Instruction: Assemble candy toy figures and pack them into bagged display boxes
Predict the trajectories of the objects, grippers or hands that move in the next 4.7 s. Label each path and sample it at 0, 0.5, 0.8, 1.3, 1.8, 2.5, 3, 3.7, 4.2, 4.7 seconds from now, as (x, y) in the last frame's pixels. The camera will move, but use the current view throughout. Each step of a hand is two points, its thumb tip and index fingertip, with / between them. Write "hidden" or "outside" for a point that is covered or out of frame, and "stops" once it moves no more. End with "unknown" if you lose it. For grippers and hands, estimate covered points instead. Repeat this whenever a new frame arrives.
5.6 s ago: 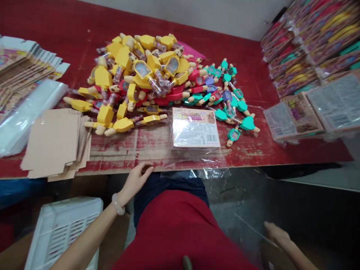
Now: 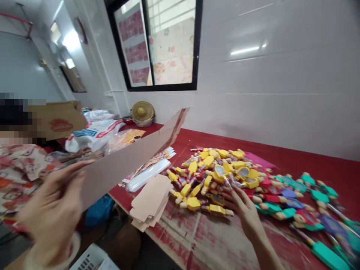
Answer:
printed cardboard display box: hidden (241, 187) outside outside outside outside outside outside (307, 189) (319, 203)
right hand: (233, 189)/(231, 183) outside/(322, 193) outside outside outside outside unknown

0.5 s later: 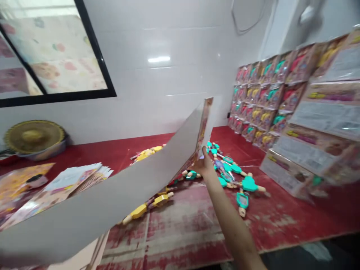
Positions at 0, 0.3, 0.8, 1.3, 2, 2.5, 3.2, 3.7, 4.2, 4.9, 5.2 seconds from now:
printed cardboard display box: (152, 176) (230, 101) (196, 158) (193, 179) (201, 179) (199, 188) (199, 181) (179, 156) (197, 160) (185, 159) (185, 159)
tan cardboard insert: (83, 239) (83, 239) (83, 239) (83, 239) (83, 239) (83, 239) (83, 239) (83, 239) (83, 239) (79, 243) (157, 213)
right hand: (205, 144)/(198, 153) (229, 128)/(224, 128) (210, 167)/(218, 145) (235, 203)/(221, 174) (234, 189)/(235, 176) (247, 194)/(241, 187) (230, 189)/(237, 182) (231, 201)/(230, 197) (213, 203)/(216, 202) (183, 210)/(187, 202) (158, 220)/(159, 220)

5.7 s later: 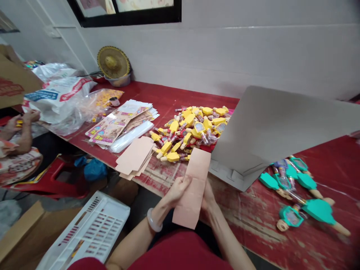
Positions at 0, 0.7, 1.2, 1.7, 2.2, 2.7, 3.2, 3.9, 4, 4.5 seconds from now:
printed cardboard display box: (259, 139) (259, 139) (259, 139) (259, 139) (259, 139) (259, 139) (251, 140) (244, 137) (244, 136) (255, 140)
tan cardboard insert: (192, 187) (205, 185) (242, 170) (230, 171) (233, 176) (231, 177) (225, 175) stops
teal candy toy figure: hidden hidden hidden hidden hidden (285, 196) (239, 180) (212, 160) (211, 160) (217, 159)
left hand: (191, 175)/(193, 183) (186, 177)/(176, 164) (220, 168)/(214, 156) (212, 155)/(209, 151) (232, 177)/(234, 171) (236, 193)/(235, 175) (229, 188)/(236, 181) (229, 190)/(233, 188) (224, 185)/(229, 184) (223, 150)/(220, 149)
right hand: (203, 170)/(190, 175) (231, 178)/(235, 175) (268, 185)/(259, 186) (250, 172)/(247, 173) (246, 174)/(243, 174) (267, 189)/(269, 186) (255, 181)/(251, 183) (211, 155)/(214, 159) (214, 157)/(217, 158) (330, 214)/(336, 215)

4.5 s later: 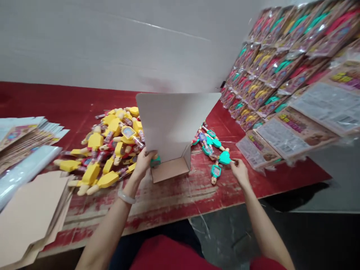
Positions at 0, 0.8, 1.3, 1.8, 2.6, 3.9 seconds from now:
printed cardboard display box: (170, 135) (158, 140) (157, 136) (167, 135) (150, 139) (146, 138)
teal candy toy figure: (156, 160) (154, 163) (152, 168) (155, 162) (153, 167) (152, 167)
teal candy toy figure: (225, 157) (165, 174) (155, 170) (157, 166) (155, 170) (153, 172)
teal candy toy figure: (216, 172) (216, 172) (216, 172) (216, 169) (169, 182) (158, 176)
left hand: (158, 149)/(156, 148) (157, 152)/(158, 154) (157, 151)/(159, 151) (157, 151)/(157, 153) stops
right hand: (228, 160)/(231, 158) (169, 171)/(169, 169) (154, 164)/(159, 153) (210, 167)/(217, 169) (185, 187)/(168, 182) (163, 172)/(158, 169)

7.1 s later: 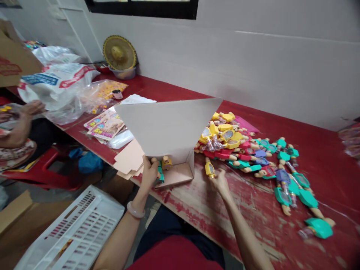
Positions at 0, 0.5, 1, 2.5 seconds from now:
yellow candy toy figure: (210, 170) (174, 174) (170, 169) (170, 169)
right hand: (211, 176)/(217, 169) (172, 177)/(171, 175) (184, 168)/(183, 164) (195, 183)/(197, 175)

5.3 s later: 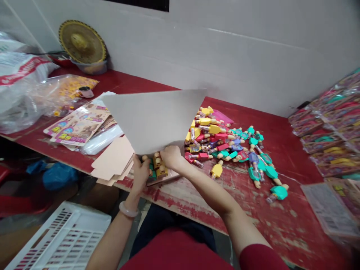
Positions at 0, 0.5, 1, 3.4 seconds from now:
printed cardboard display box: (157, 133) (160, 135) hidden (157, 126)
right hand: (164, 156)/(164, 158) (162, 156)/(161, 156) (164, 158)/(164, 156) (189, 151)/(188, 148)

